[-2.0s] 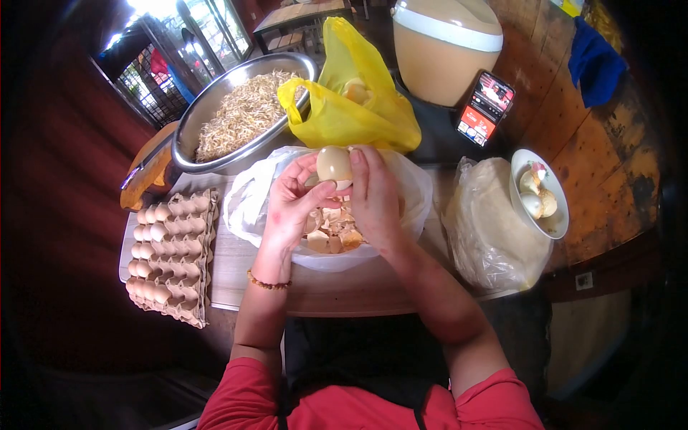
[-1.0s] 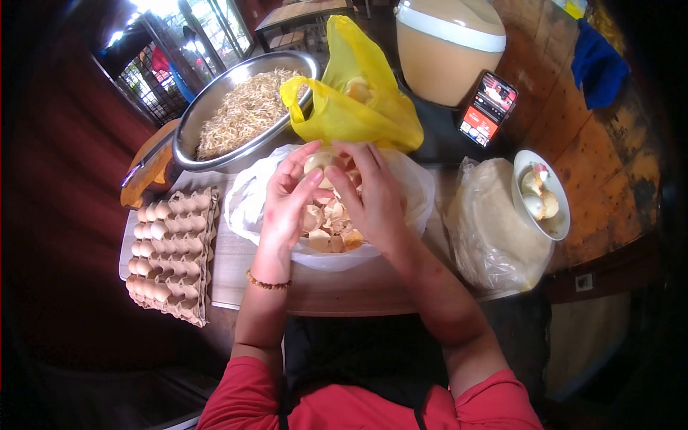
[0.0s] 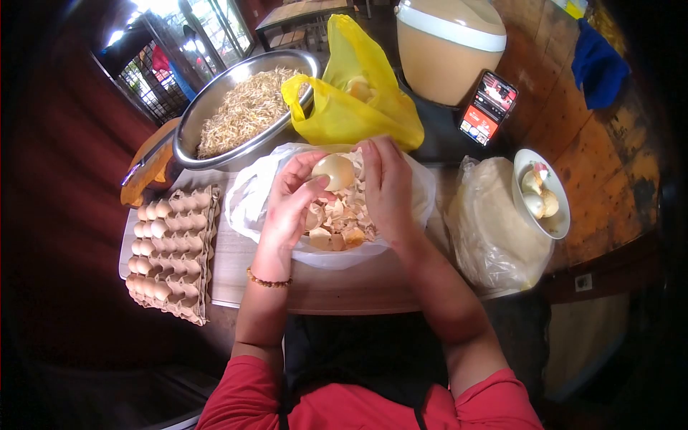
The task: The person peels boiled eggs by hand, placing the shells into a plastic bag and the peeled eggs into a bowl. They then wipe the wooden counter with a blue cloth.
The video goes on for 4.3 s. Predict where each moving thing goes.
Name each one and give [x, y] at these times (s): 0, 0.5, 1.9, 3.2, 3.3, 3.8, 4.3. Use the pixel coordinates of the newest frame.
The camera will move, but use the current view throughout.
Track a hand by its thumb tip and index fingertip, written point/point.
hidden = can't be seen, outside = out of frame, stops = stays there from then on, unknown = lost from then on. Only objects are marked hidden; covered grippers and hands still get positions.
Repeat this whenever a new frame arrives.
peeled boiled egg: [333, 172] [332, 166] [341, 59] hidden hidden hidden hidden
brown boiled egg: [162, 290] [162, 290] hidden [127, 303] [98, 298] [186, 257] [337, 162]
left hand: [322, 176]/[325, 151] [336, 173]/[325, 142] [353, 73]/[341, 47] [160, 285]/[145, 277] [145, 271]/[126, 268] [225, 239]/[206, 214] [324, 155]/[345, 148]
right hand: [367, 142]/[361, 141] [347, 154]/[342, 143] [330, 181]/[337, 174] [322, 177]/[324, 167] [324, 176]/[326, 166] [310, 194]/[308, 172] [332, 180]/[334, 131]

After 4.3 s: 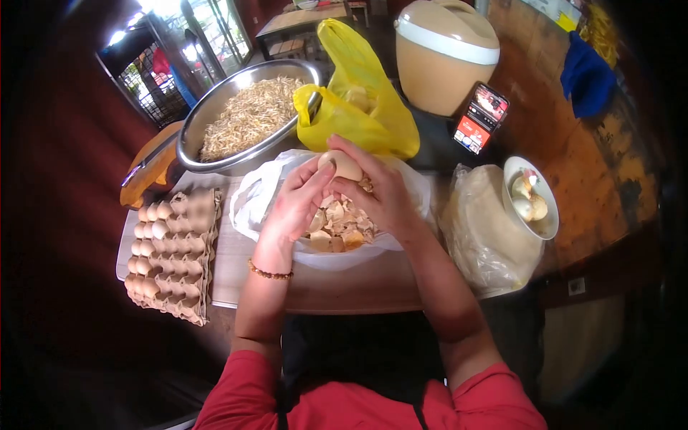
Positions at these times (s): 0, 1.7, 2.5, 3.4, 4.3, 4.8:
brown boiled egg: [341, 167] hidden [310, 172] hidden hidden hidden
blue cloth: [587, 77] [587, 77] [587, 77] hidden [385, 373] [420, 339]

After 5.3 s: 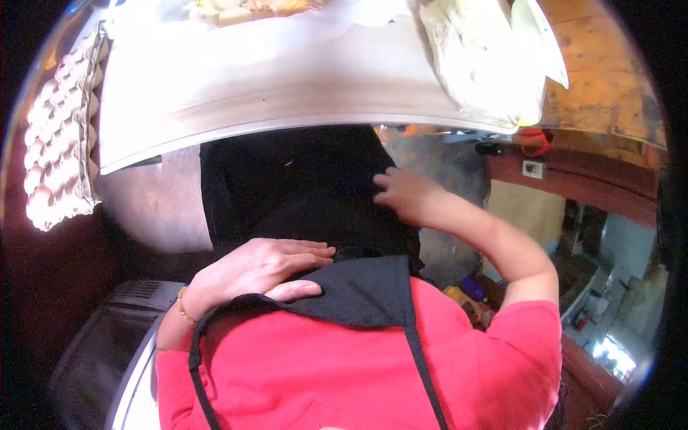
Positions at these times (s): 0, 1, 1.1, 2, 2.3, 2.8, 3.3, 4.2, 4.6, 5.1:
left hand: [320, 290]/[323, 258] [192, 77]/[211, 35] [175, 6]/outside unknown

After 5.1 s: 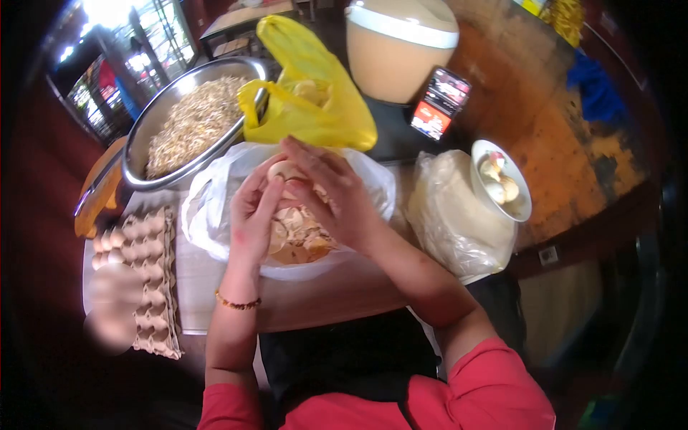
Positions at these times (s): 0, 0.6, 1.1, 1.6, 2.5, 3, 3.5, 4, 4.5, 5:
brown boiled egg: [287, 175] [293, 180] [299, 188] [288, 178] [303, 190] [299, 185] [301, 190] [300, 184] [290, 177] [290, 175]
left hand: [277, 176]/[285, 153] [279, 180]/[284, 161] [281, 180]/[288, 165] [277, 176]/[287, 164] [307, 198]/[303, 171] [294, 195]/[294, 167] [295, 198]/[298, 172] [287, 187]/[294, 164] [299, 200]/[289, 158] [281, 189]/[273, 146]
right hand: [294, 183]/[288, 142] [301, 182]/[296, 159] [305, 181]/[300, 163] [299, 180]/[294, 158] [318, 163]/[321, 159] [304, 175]/[298, 161] [307, 174]/[300, 167] [313, 161]/[306, 162] [306, 170]/[302, 157] [322, 158]/[320, 152]

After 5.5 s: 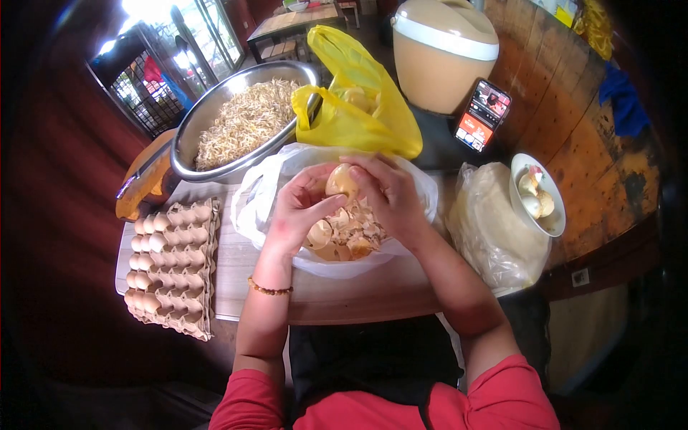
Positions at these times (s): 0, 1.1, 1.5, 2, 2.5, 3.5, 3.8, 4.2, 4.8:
brown boiled egg: [343, 183] [343, 179] [348, 183] [343, 187] [342, 177] [330, 175] [324, 170] [342, 164] [338, 173]
left hand: [339, 193]/[338, 164] [342, 197]/[335, 162] [346, 200]/[340, 167] [339, 201]/[334, 164] [336, 192]/[333, 163] [339, 190]/[327, 161] [329, 188]/[318, 152] [325, 182]/[326, 152] [316, 176]/[325, 159]
right hand: [356, 173]/[350, 160] [357, 168]/[354, 171] [367, 164]/[363, 164] [356, 170]/[354, 168] [358, 169]/[352, 167] [352, 174]/[348, 159] [351, 173]/[349, 149] [339, 185]/[351, 149] [353, 176]/[356, 158]

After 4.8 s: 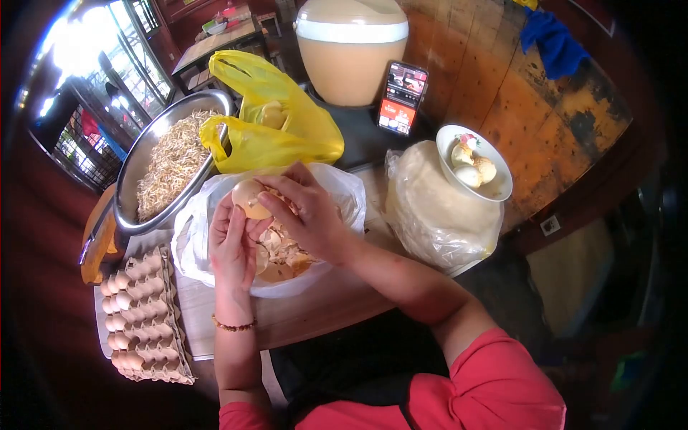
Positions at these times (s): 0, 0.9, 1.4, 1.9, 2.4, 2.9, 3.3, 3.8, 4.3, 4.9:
brown boiled egg: [253, 198] [258, 202] [260, 203] [257, 202] [257, 204] [263, 203] [255, 202] [262, 208] [263, 211] [272, 214]
left hand: [235, 205]/[241, 186] [245, 206]/[248, 193] [244, 206]/[250, 194] [239, 204]/[251, 195] [239, 204]/[252, 194] [246, 205]/[258, 195] [267, 215]/[252, 183] [271, 218]/[260, 192] [271, 219]/[263, 197] [279, 226]/[268, 195]
right hand: [264, 198]/[265, 179] [270, 197]/[265, 181] [273, 195]/[273, 183] [262, 199]/[259, 177] [267, 195]/[259, 179] [277, 192]/[273, 184] [267, 199]/[260, 176] [263, 208]/[252, 183] [270, 201]/[263, 184] [277, 181]/[283, 182]

